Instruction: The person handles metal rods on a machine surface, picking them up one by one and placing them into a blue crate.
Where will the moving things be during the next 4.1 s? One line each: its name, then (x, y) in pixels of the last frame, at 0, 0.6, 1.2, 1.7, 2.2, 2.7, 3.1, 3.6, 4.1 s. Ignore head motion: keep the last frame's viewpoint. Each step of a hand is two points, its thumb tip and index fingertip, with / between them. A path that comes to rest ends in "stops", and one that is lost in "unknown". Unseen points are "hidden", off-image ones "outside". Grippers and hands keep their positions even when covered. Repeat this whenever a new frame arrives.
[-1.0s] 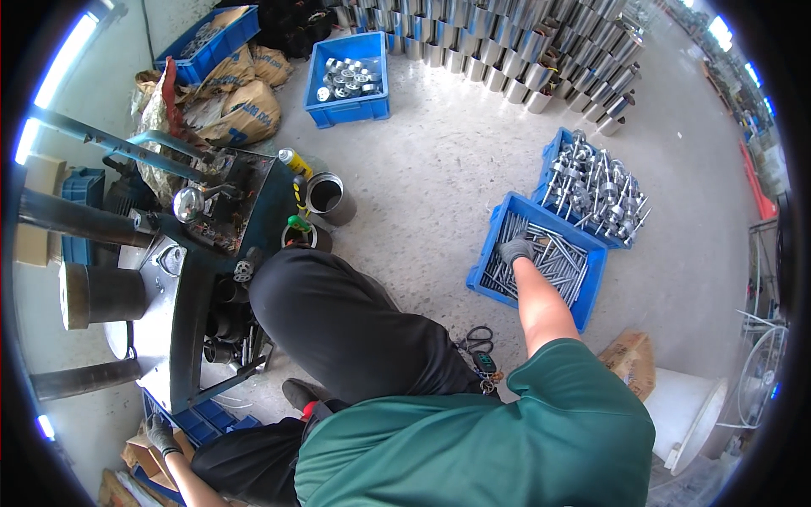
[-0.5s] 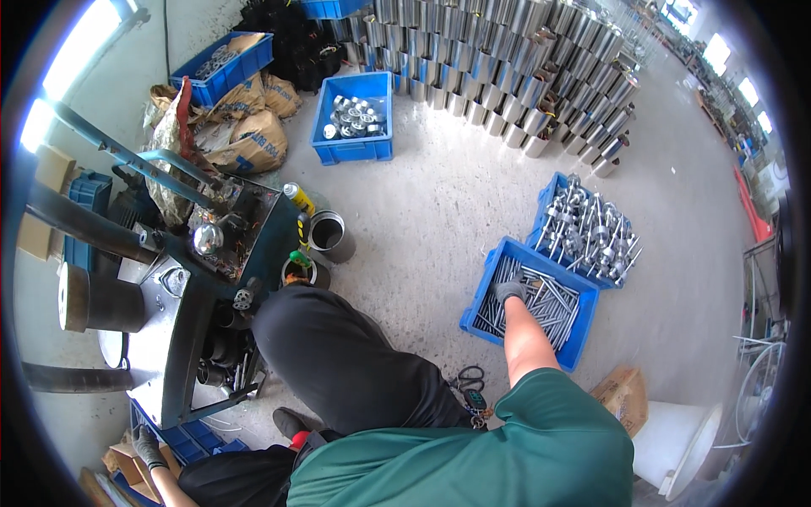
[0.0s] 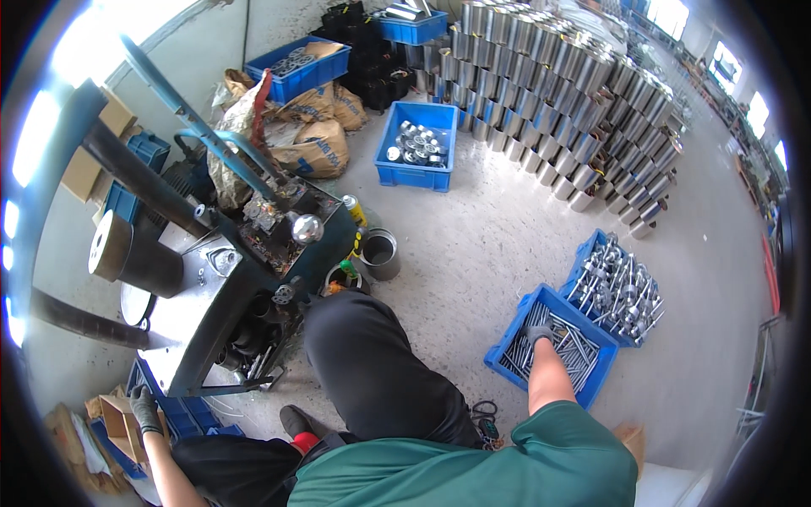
bundle of steel rods: hidden (544, 330) (571, 337) (214, 317) (97, 347) (111, 359) (127, 359) (133, 367) (128, 374)
left hand: (145, 380)/(145, 378) (149, 371)/(149, 370) (147, 305)/(149, 300) (148, 313)/(158, 302) (130, 297)/(132, 280) (139, 289)/(137, 277) (149, 288)/(149, 279) (164, 293)/(170, 286) (161, 301)/(167, 296)
right hand: (525, 335)/(557, 320) (538, 344)/(554, 329) (568, 357)/(570, 335) (283, 332)/(259, 283) (159, 263)/(148, 267) (166, 302)/(162, 285) (179, 295)/(179, 286) (176, 294)/(179, 299) (184, 290)/(190, 281)

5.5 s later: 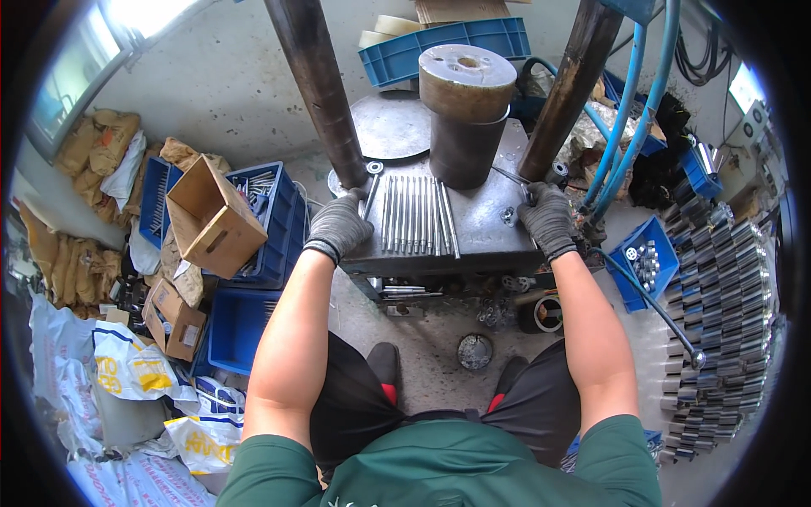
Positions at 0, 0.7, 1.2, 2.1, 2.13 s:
single steel rod: (371, 196) (369, 178) (365, 147) (397, 159) (400, 161)
short metal pin: (527, 194) (554, 214) (517, 241) stops
left hand: (368, 227)/(359, 197) (373, 182)/(368, 172) (381, 159)/(385, 158) (405, 174)/(414, 174) (408, 176)/(416, 177)
right hand: (525, 206)/(531, 187) (544, 229)/(543, 218) (528, 250)/(521, 234) stops

